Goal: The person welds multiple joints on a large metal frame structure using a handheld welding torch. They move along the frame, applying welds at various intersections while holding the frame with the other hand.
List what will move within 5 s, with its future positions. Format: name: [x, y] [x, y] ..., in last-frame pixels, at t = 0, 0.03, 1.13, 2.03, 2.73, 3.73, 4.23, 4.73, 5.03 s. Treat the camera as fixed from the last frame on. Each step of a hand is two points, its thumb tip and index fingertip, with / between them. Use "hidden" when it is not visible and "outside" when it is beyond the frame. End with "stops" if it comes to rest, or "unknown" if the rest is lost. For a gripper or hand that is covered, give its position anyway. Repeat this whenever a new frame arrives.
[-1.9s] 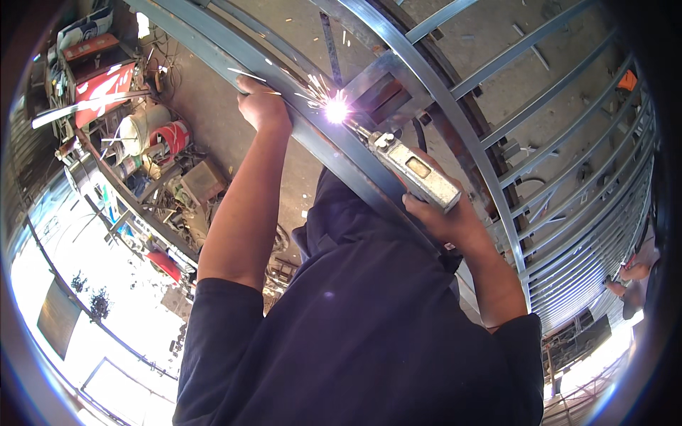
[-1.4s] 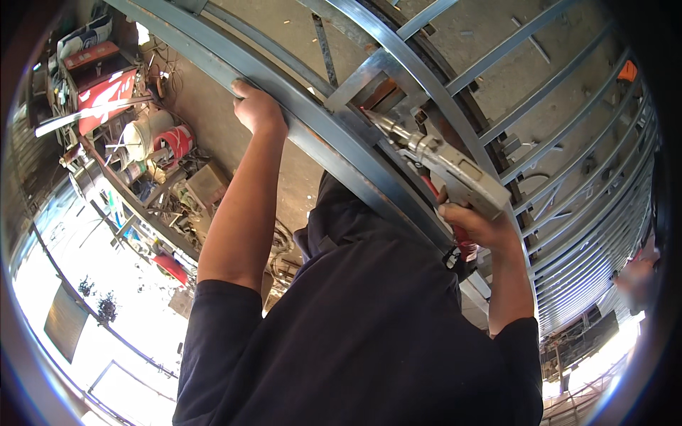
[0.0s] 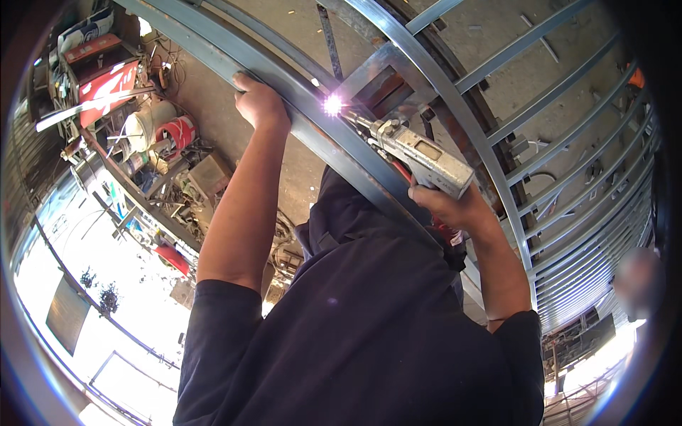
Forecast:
silver handheld welding torch: [422, 155] [422, 156] [472, 179] [451, 183] [453, 186] [436, 163] [431, 160] stops
right hand: [413, 190]/[414, 177] [413, 191]/[415, 178] [453, 219]/[454, 198] [444, 218]/[444, 195] [445, 222]/[446, 199] [424, 202]/[424, 186] [417, 197]/[417, 181] stops

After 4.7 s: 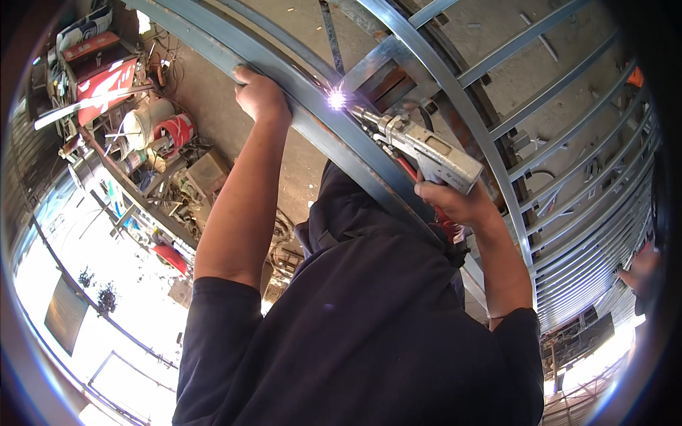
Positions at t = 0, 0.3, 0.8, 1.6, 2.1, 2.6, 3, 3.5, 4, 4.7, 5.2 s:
silver handheld welding torch: [432, 152] [431, 153] [429, 151] [432, 151] [508, 236] [549, 337] [569, 213] [550, 172] stops
left hand: [235, 67]/[251, 73] [235, 66]/[250, 73] [235, 68]/[250, 74] [234, 66]/[250, 73] [231, 62]/[251, 71] [349, 30]/[333, 13] [507, 98]/[497, 77] stops
right hand: [419, 188]/[419, 172] [421, 190]/[420, 175] [417, 187]/[417, 173] [421, 190]/[422, 174] [491, 264]/[493, 232] [532, 357]/[546, 336] [568, 246]/[558, 214] [550, 196]/[534, 176] [549, 199]/[535, 177] stops

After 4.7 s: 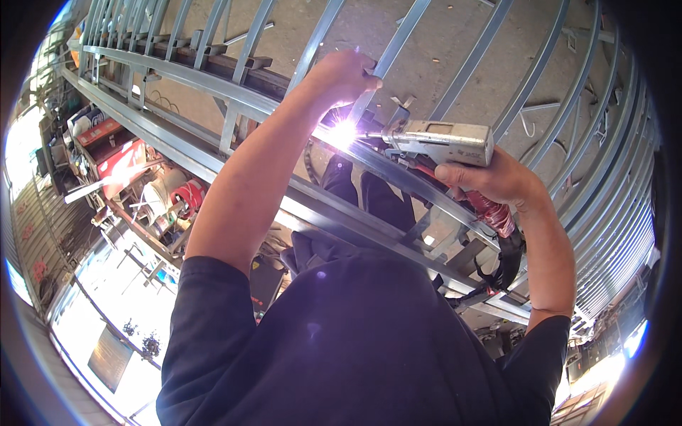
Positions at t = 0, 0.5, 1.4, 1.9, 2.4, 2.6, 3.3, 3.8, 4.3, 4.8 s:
silver handheld welding torch: [440, 142] [442, 143] [445, 146] [494, 172] [485, 184] [485, 183] [485, 184] [487, 186] [500, 192] [516, 215]
left hand: [378, 85]/[367, 70] [380, 85]/[367, 67] [379, 84]/[366, 71] [411, 82]/[400, 56] [432, 115]/[421, 87] [430, 114]/[419, 85] [427, 111]/[413, 83] [427, 110]/[416, 83] [433, 107]/[422, 77] [473, 139]/[466, 111]
right hand: [436, 174]/[429, 153] [436, 177]/[429, 151] [439, 180]/[432, 155] [493, 205]/[484, 178] [486, 214]/[475, 194] [486, 214]/[474, 192] [485, 216]/[472, 188] [486, 217]/[475, 194] [499, 222]/[491, 202] [515, 241]/[506, 226]

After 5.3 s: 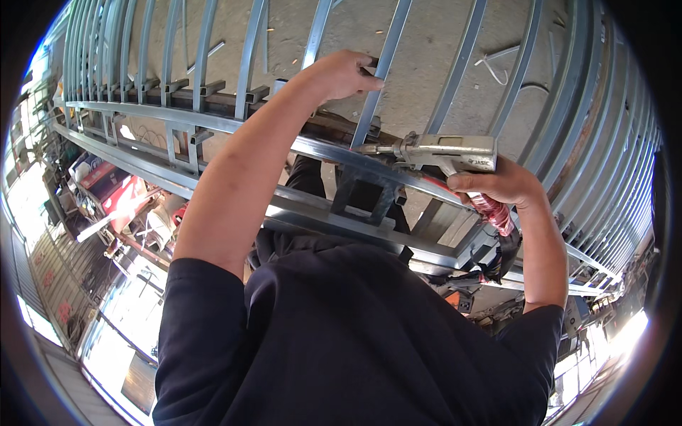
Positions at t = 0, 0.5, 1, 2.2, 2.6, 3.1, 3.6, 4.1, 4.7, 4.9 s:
silver handheld welding torch: [448, 152] [449, 153] [450, 153] [467, 160] [496, 206] [375, 281] [332, 301] [411, 356] [495, 341] [511, 345]
left hand: [382, 87]/[367, 64] [383, 89]/[370, 69] [385, 90]/[371, 67] [383, 90]/[371, 68] [341, 72]/[329, 64] [325, 220]/[328, 212] [319, 272]/[328, 256] [381, 330]/[406, 306] [481, 359]/[486, 349] [499, 367]/[510, 355]
right hand: [449, 184]/[446, 170] [450, 186]/[445, 168] [450, 187]/[444, 163] [471, 194]/[462, 173] [481, 238]/[483, 208] [354, 294]/[393, 265] [318, 309]/[348, 294] [389, 358]/[418, 345] [473, 348]/[491, 332] [489, 349]/[505, 334]

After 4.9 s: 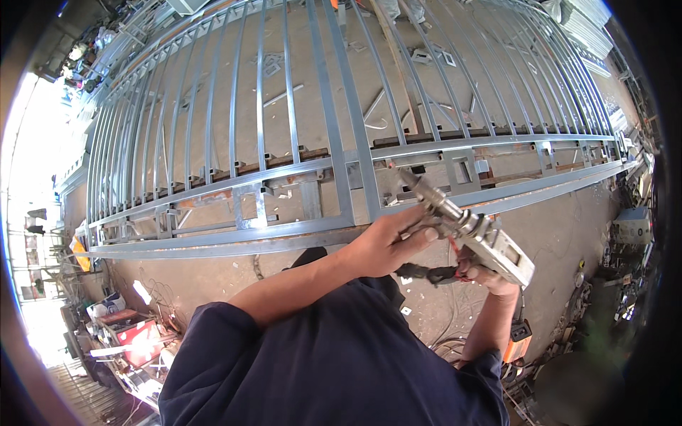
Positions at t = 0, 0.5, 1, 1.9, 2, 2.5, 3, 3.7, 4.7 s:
silver handheld welding torch: [488, 243] [590, 149] [394, 81] [333, 125] [323, 125] [303, 133] [302, 138] [305, 139] [309, 134]
left hand: [431, 234]/[440, 218] [350, 222]/[352, 213] [301, 176]/[297, 171] [303, 142]/[300, 145] [296, 135]/[291, 138] [270, 141]/[267, 142] stops
right hand: [463, 270]/[465, 240] [564, 191]/[559, 164] [405, 104]/[387, 78] [338, 127]/[336, 130] [328, 128]/[327, 133] [305, 141]/[304, 144] [304, 147]/[303, 150] [306, 148]/[305, 151] [313, 142]/[314, 146]

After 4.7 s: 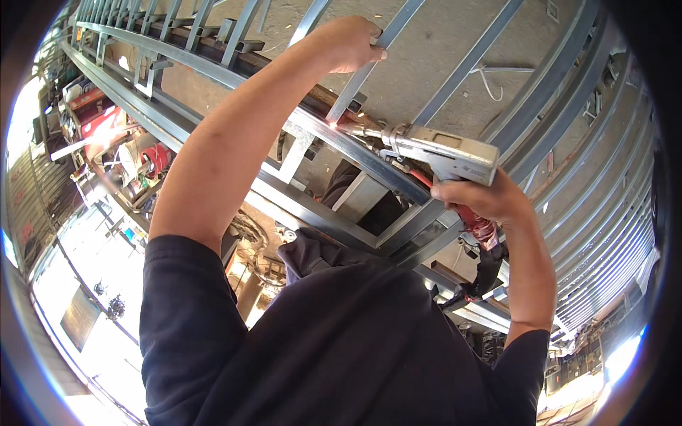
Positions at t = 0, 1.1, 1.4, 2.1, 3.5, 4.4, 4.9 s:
silver handheld welding torch: [444, 152] [476, 189] [477, 190] [479, 192] [458, 281] [315, 244] [288, 182]
left hand: [383, 55]/[375, 39] [437, 100]/[429, 78] [438, 100]/[431, 80] [437, 100]/[431, 79] [297, 151]/[251, 115] [302, 155]/[271, 110] [307, 156]/[278, 112]
right hand: [436, 195]/[432, 165] [473, 227]/[467, 194] [472, 227]/[467, 194] [475, 228]/[469, 196] [434, 310]/[444, 282] [307, 261]/[320, 223] [291, 205]/[293, 160]

